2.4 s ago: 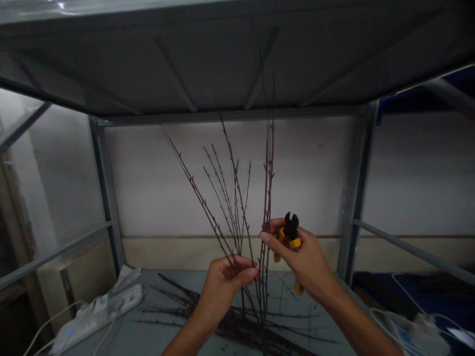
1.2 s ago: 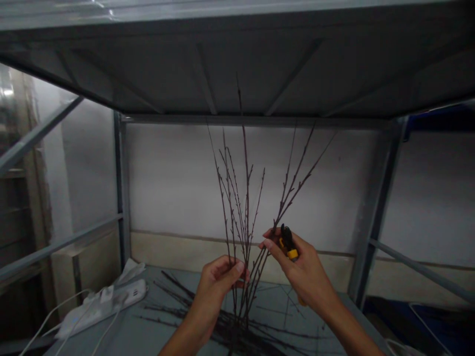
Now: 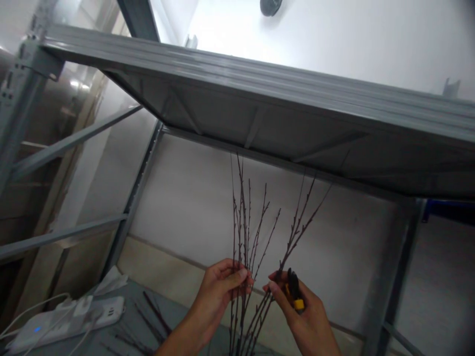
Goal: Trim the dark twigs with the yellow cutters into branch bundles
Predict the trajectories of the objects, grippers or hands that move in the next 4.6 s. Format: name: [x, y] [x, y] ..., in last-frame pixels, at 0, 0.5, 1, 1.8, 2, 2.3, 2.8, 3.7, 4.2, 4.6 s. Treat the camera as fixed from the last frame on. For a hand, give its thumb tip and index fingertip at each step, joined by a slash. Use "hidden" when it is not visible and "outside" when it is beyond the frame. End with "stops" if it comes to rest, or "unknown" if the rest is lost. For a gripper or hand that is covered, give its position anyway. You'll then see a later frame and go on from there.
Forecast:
yellow-handled cutters: [297, 299] [292, 294] [288, 290] [297, 301] [299, 304] [306, 308] [309, 310] [309, 313] [313, 314] [313, 313]
long dark branching twig: [247, 302] [237, 284] [238, 287] [256, 330] [260, 337] [260, 341] [257, 335] [268, 329] [274, 326] [273, 323]
left hand: [247, 270]/[246, 271] [236, 255]/[236, 259] [228, 249]/[231, 255] [244, 319]/[223, 294] [248, 332]/[223, 299] [250, 330]/[229, 305] [249, 318]/[235, 313] [262, 283]/[248, 279] [272, 276]/[256, 270] [278, 274]/[261, 265]

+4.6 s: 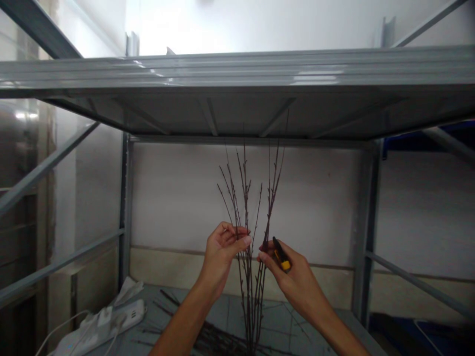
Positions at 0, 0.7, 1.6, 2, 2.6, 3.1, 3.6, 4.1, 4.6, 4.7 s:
yellow-handled cutters: [284, 260] [282, 244] [283, 234] [285, 224] [280, 224] [276, 224] [288, 229] [286, 233] [288, 228] [288, 228]
long dark branching twig: [252, 277] [252, 275] [282, 312] [290, 317] [281, 318] [281, 318] [266, 296] [268, 293] [257, 295] [257, 293]
left hand: [250, 238]/[236, 236] [255, 241]/[240, 242] [269, 258]/[254, 242] [266, 252]/[249, 227] [279, 281]/[269, 268] [283, 308]/[268, 268] [276, 276]/[262, 250] [273, 260]/[258, 248] [266, 256]/[255, 248] [265, 256]/[254, 248]
right hand: [261, 251]/[261, 251] [265, 242]/[266, 234] [272, 231]/[272, 232] [278, 226]/[275, 220] [283, 227]/[274, 216] [280, 226]/[270, 215] [276, 225]/[277, 226] [271, 227]/[273, 229] [269, 252]/[276, 221] [269, 252]/[275, 219]

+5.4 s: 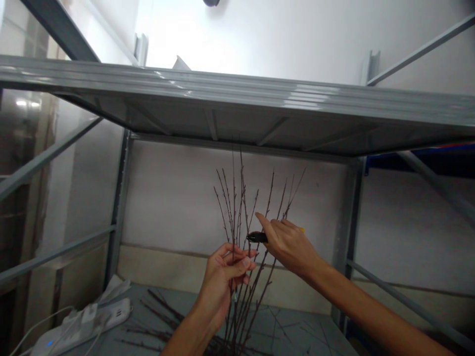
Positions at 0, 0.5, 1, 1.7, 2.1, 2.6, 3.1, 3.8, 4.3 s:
yellow-handled cutters: [266, 237] [275, 224] [277, 212] [280, 209] [280, 213] [262, 211] [242, 209] [236, 209] [238, 209]
long dark branching twig: [245, 292] [239, 276] [244, 267] [250, 268] [252, 265] [237, 259] [216, 259] [207, 260] [209, 262]
left hand: [253, 259]/[241, 255] [246, 252]/[233, 251] [248, 258]/[235, 260] [253, 263]/[243, 263] [253, 245]/[241, 250] [240, 244]/[226, 249] [222, 234]/[214, 240] [217, 236]/[208, 239] [219, 236]/[209, 238]
right hand: [268, 232]/[256, 218] [255, 218]/[255, 221] [254, 210]/[257, 210] [257, 201]/[260, 206] [256, 205]/[260, 210] [238, 204]/[244, 210] [220, 206]/[227, 211] stops

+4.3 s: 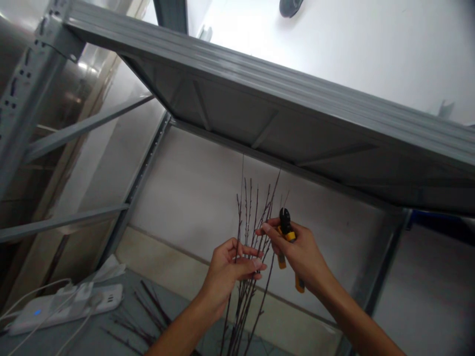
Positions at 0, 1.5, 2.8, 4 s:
yellow-handled cutters: [289, 234] [306, 234] [308, 235] [327, 226]
long dark branching twig: [246, 287] [268, 315] [280, 322] [282, 329]
left hand: [262, 260]/[246, 257] [276, 290]/[255, 276] [281, 287]/[258, 278] outside/[274, 324]
right hand: [265, 224]/[266, 228] [282, 227]/[281, 226] [282, 227]/[282, 227] [301, 216]/[304, 220]

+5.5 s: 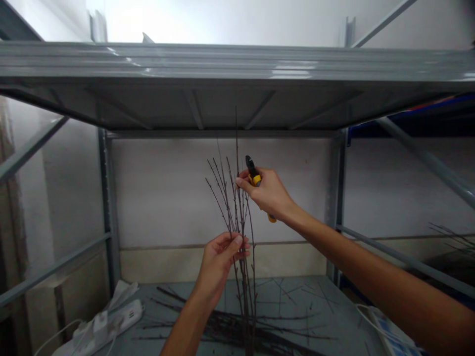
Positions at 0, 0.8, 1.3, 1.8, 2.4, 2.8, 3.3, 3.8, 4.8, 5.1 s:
yellow-handled cutters: [255, 179] [259, 180] [264, 184] [268, 189] [270, 192] [272, 198] [265, 209] [269, 183] [278, 178] [277, 177]
long dark branching twig: [244, 262] [243, 254] [242, 249] [242, 257] [236, 263] [230, 269] [232, 260] [239, 241] [232, 232] [229, 240]
left hand: [240, 238]/[243, 239] [246, 222]/[246, 222] [244, 209]/[244, 209] [244, 207]/[241, 211] [249, 211]/[243, 217] [249, 213]/[239, 222] [243, 213]/[232, 223] [246, 218]/[234, 228] [254, 204]/[255, 208] [255, 205]/[254, 207]
right hand: [237, 179]/[239, 180] [239, 179]/[243, 182] [241, 184]/[246, 186] [245, 191]/[250, 192] [259, 212]/[270, 193] [266, 209]/[268, 198] [260, 206]/[261, 212] [246, 183]/[250, 186] [254, 180]/[259, 185] [264, 193]/[278, 181]

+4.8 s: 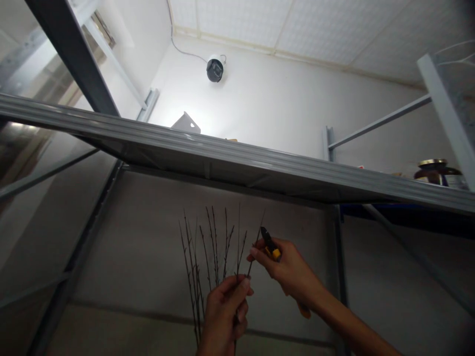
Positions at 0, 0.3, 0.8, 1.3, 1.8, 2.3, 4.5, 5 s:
yellow-handled cutters: [275, 252] [274, 250] [280, 256] [278, 256] [275, 257] [285, 258] [277, 280] outside
long dark branching twig: [219, 311] [213, 325] [216, 342] [209, 349] [229, 344] [241, 332] outside outside
left hand: [248, 279]/[248, 281] [249, 280]/[247, 280] [249, 283]/[247, 283] [242, 281]/[243, 281] [228, 280]/[232, 269] [229, 277]/[227, 265] [221, 296]/[224, 281] [219, 260]/[220, 253]
right hand: [251, 249]/[255, 254] [259, 265]/[274, 254] [268, 274]/[278, 258] [257, 258]/[264, 267] [252, 251]/[256, 258] [263, 253]/[267, 259] [255, 272]/[253, 272] unknown

